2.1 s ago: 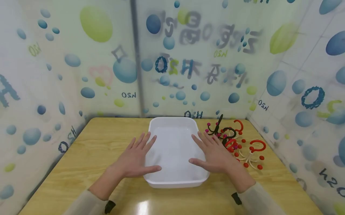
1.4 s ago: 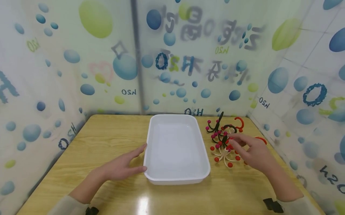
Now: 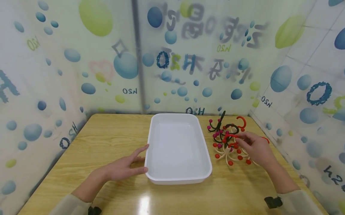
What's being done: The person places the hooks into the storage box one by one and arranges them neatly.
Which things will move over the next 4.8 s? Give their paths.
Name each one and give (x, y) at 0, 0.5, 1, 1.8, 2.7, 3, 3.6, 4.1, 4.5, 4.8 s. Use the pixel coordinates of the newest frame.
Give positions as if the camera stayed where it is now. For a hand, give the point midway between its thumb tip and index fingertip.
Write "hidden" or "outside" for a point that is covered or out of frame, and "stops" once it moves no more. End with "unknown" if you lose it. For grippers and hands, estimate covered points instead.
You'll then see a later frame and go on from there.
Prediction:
beige hook with red tips: (227, 149) (224, 144) (211, 135) (172, 128) (166, 129) stops
right hand: (233, 139) (232, 134) (217, 123) (175, 114) (167, 115) (167, 116) (180, 112) (205, 122) (233, 125) (254, 128)

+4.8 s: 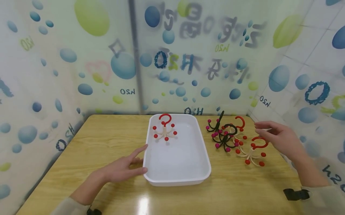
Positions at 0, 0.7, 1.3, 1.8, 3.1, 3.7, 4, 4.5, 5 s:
beige hook with red tips: (251, 152) (251, 152) (254, 152) (253, 153) (192, 128) (185, 127) (184, 129) stops
right hand: (253, 128) (261, 140) (262, 139) (258, 139) (194, 114) (186, 114) stops

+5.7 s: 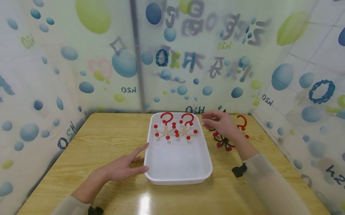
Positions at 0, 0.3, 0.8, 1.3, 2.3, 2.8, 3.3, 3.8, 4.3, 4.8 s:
black hook with pink tips: (226, 140) (226, 140) (226, 140) (226, 140) (227, 136) (227, 136) (220, 135) (201, 133) (180, 132) (171, 135)
right hand: (199, 119) (203, 129) (219, 132) (236, 125) (233, 126) (233, 124) (225, 121) (205, 118) (184, 120) (173, 123)

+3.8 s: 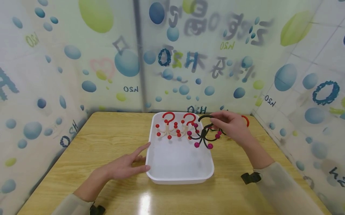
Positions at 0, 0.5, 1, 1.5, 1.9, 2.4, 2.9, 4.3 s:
black hook with pink tips: (204, 133) (183, 132) (174, 135) (171, 138) stops
right hand: (207, 118) (186, 119) (175, 123) (171, 127) (169, 129) (169, 129) (172, 127) (217, 139)

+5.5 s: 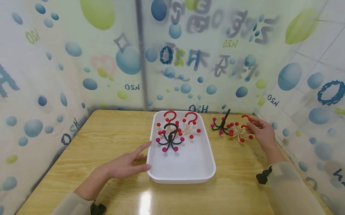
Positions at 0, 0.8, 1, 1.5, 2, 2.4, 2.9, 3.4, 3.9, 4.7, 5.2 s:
beige hook with red tips: (241, 130) (244, 130) (240, 132) (221, 137) (202, 137) (195, 136) (192, 137) (191, 140) stops
right hand: (245, 121) (250, 121) (247, 122) (229, 123) (208, 124) (200, 123) (196, 125) (194, 128) (195, 129) (199, 130) (210, 132)

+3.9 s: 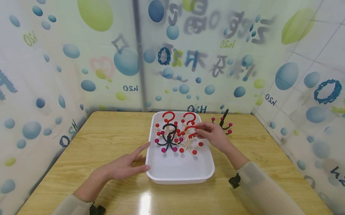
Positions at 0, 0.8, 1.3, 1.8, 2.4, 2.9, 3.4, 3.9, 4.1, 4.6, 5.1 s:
black hook with pink tips: (222, 122) (222, 122) (222, 122) (222, 122) (222, 122) (221, 122) (221, 122) (223, 124) (225, 127) (224, 136) (204, 145)
right hand: (193, 130) (197, 130) (209, 132) (224, 122) (227, 109) (224, 109) (228, 112) (232, 113) (234, 114) (233, 122) (212, 132)

